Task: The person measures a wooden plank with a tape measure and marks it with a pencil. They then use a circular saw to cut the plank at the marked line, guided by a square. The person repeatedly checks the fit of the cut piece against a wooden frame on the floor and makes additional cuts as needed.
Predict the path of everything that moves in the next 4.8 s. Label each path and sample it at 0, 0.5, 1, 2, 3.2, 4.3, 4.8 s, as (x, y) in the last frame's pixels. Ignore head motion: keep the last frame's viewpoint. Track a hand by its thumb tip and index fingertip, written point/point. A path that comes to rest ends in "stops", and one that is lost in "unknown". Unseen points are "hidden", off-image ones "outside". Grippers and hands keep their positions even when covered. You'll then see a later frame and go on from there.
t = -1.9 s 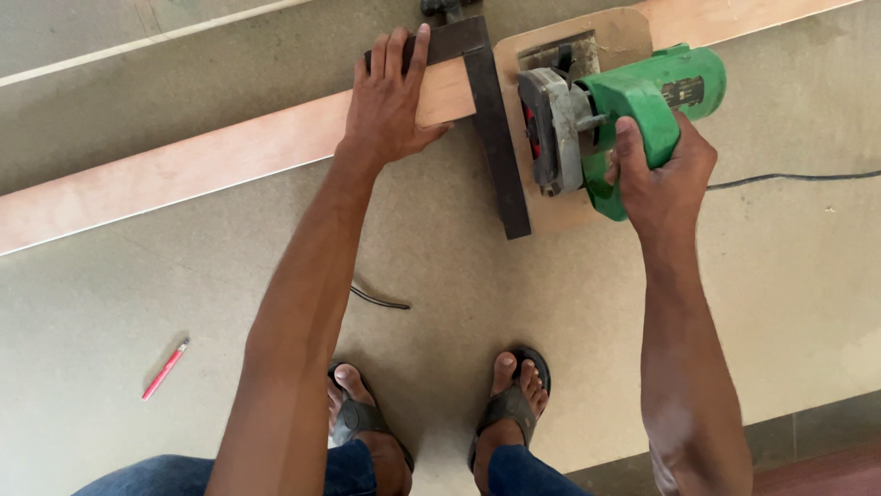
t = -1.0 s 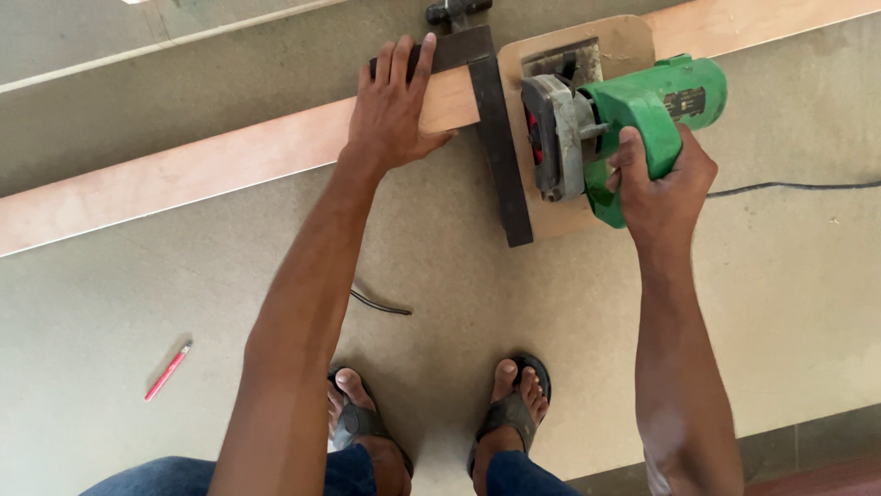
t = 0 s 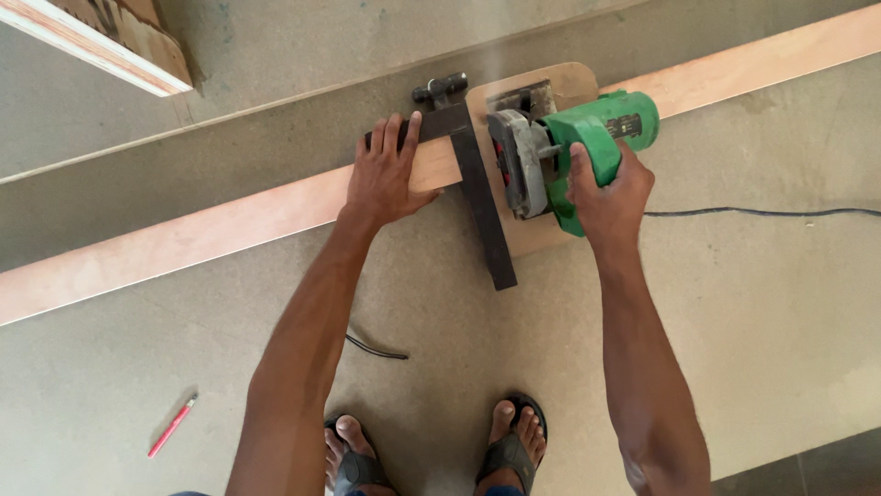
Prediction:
green circular saw: (562, 154) (550, 134) (545, 109) (723, 189) (534, 241) stops
black metal try square: (474, 185) (471, 184) (471, 182) (566, 270) (402, 318) stops
light wooden plank: (227, 227) (221, 230) (228, 229) (279, 221) (191, 248) outside outside
left hand: (437, 196)/(413, 116) (437, 198)/(414, 115) (438, 199)/(414, 118) (499, 236)/(483, 210) (199, 246)/(212, 227) outside/(13, 266) (15, 254)/outside
right hand: (573, 146)/(580, 156) (569, 123)/(573, 133) (567, 92)/(569, 105) (721, 228)/(711, 211) (350, 239)/(355, 203) (84, 234)/(13, 182) (96, 210)/(30, 156)

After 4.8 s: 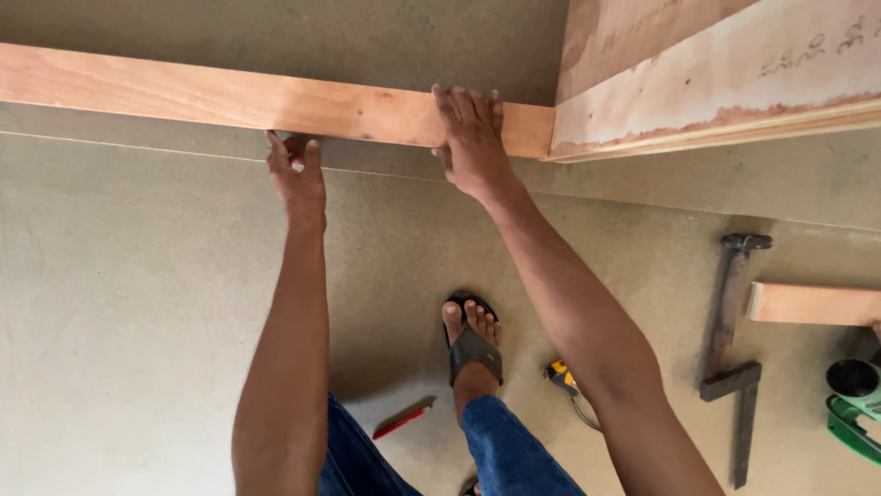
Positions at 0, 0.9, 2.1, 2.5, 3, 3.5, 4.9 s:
light wooden plank: (262, 101) (214, 89) (256, 80) (254, 77) (267, 78) (274, 84) (247, 119)
left hand: (318, 142)/(270, 126) (417, 152)/(400, 99) (52, 79)/outside (46, 69)/outside (54, 68)/(5, 37) (45, 73)/(1, 43) (459, 166)/(445, 109)
right hand: (438, 154)/(441, 90) (440, 140)/(480, 89) (58, 57)/outside (55, 46)/outside (64, 47)/outside (47, 51)/outside (462, 191)/(472, 171)

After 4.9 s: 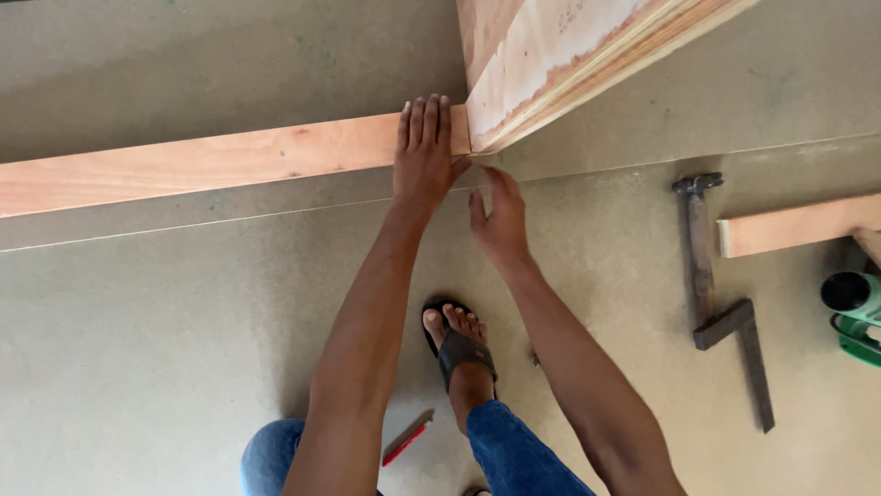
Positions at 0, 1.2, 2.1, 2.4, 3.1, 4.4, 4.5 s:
black metal try square: (749, 344) (749, 344) (749, 344) (749, 344) hidden (811, 336) (830, 361)
light wooden plank: (220, 160) (206, 158) (212, 163) (253, 151) (398, 217) (576, 249) (573, 245)
left hand: (471, 161)/(441, 98) (458, 177)/(457, 113) (393, 248)/(370, 210) (427, 277)/(400, 246) (487, 236)/(461, 210) (672, 278)/(697, 228) (666, 278)/(688, 228)
right hand: (476, 192)/(483, 167) (466, 178)/(488, 154) (429, 221)/(435, 189) (486, 185)/(478, 124) (613, 278)/(615, 198) (779, 352)/(807, 325) (790, 362)/(816, 339)

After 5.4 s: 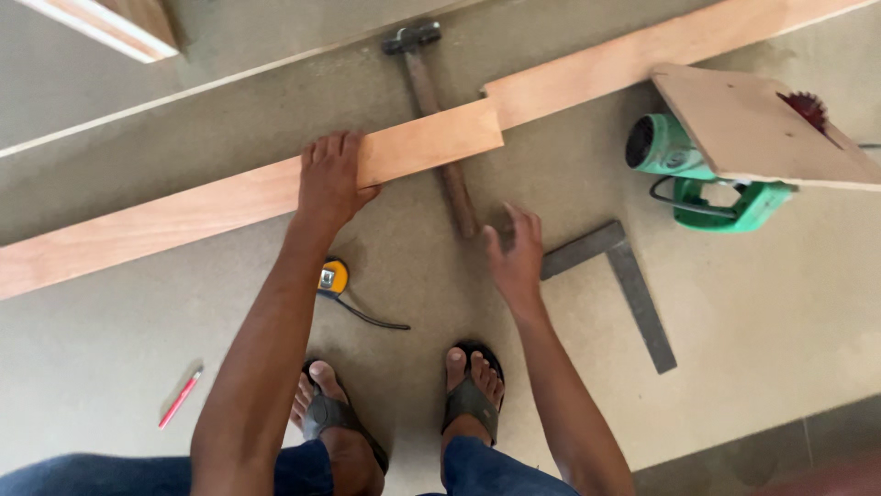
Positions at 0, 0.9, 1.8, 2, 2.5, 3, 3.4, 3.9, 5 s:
green circular saw: (736, 149) (736, 149) (736, 149) (736, 149) (720, 133) (611, 170) (580, 171) (577, 162) (575, 157)
black metal try square: (622, 269) (623, 276) (467, 141) (470, 144) (472, 146) (470, 147) (463, 141) stops
light wooden plank: (241, 198) (268, 209) (254, 185) (255, 189) (256, 191) (251, 189) (243, 187) stops
left hand: (379, 189)/(359, 130) (560, 258)/(564, 230) (436, 177)/(411, 81) (439, 174)/(411, 81) (436, 174)/(419, 88) (434, 172)/(419, 88) stops
right hand: (489, 230)/(507, 205) (605, 269)/(633, 263) (500, 206)/(503, 205) (706, 246)/(671, 215) (770, 195)/(750, 184) (644, 155)/(642, 158) (580, 177)/(585, 186) (583, 159)/(585, 171) (575, 154)/(578, 164)

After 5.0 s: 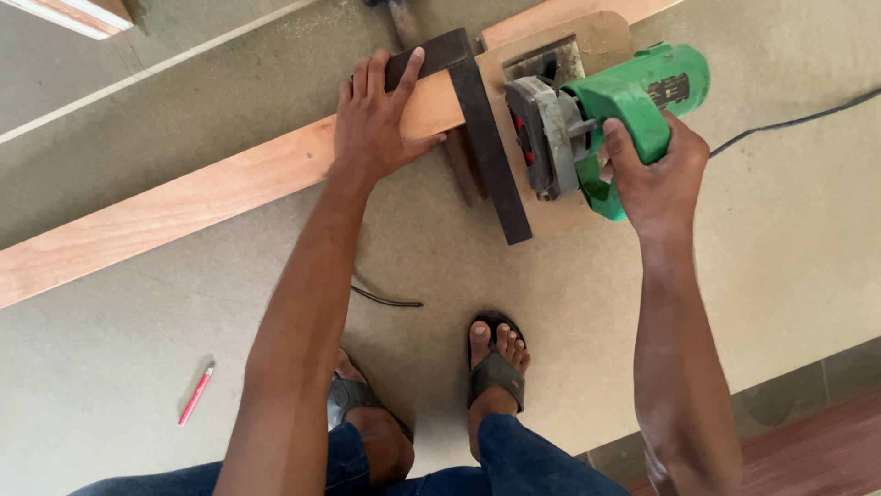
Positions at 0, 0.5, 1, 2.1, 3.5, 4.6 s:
green circular saw: (597, 121) (597, 121) (591, 117) (577, 101) (571, 68) (573, 30)
black metal try square: (479, 110) (479, 110) (476, 112) (473, 121) (471, 126) (479, 143)
light wooden plank: (234, 183) (233, 183) (232, 181) (220, 188) (204, 198) (205, 217)
left hand: (439, 143)/(418, 53) (438, 144)/(420, 53) (438, 142)/(419, 53) (439, 148)/(419, 58) (435, 152)/(416, 62) (441, 163)/(420, 77)
right hand: (609, 124)/(611, 135) (608, 122)/(610, 131) (606, 118)/(607, 132) (598, 98)/(601, 114) (585, 63)/(589, 76) (588, 5)/(588, 19)

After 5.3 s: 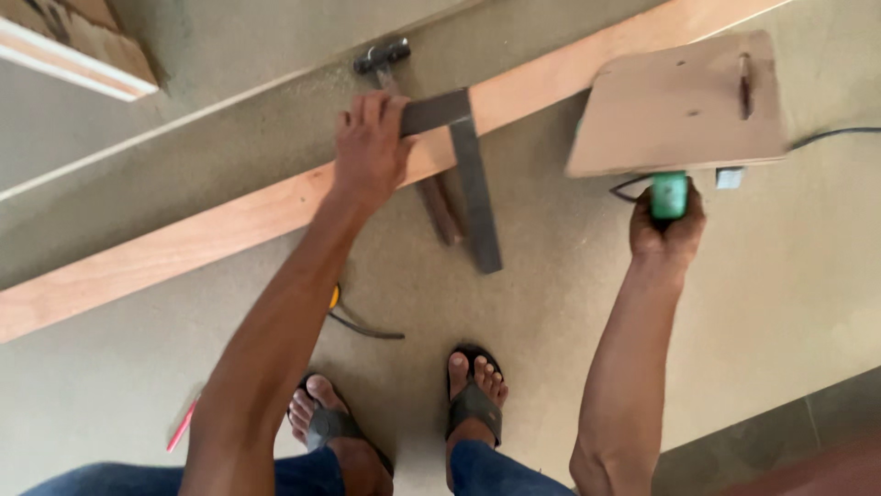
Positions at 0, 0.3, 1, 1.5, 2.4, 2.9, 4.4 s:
green circular saw: (677, 124) (708, 131) (615, 189) stops
black metal try square: (467, 154) (542, 238) (554, 271) stops
light wooden plank: (234, 226) (234, 226) (197, 243) outside outside outside (54, 164)
left hand: (411, 145)/(401, 106) (504, 220)/(498, 191) (249, 262)/(240, 260) (125, 267)/(92, 271) (110, 281)/(75, 288) (110, 282)/(74, 290) (116, 285)/(78, 296)
right hand: (696, 185)/(685, 171) (730, 197)/(703, 177) (375, 207)/(345, 165) (105, 215)/(48, 155) (73, 196)/(9, 146) (79, 182)/(4, 131) (190, 154)/(187, 142)

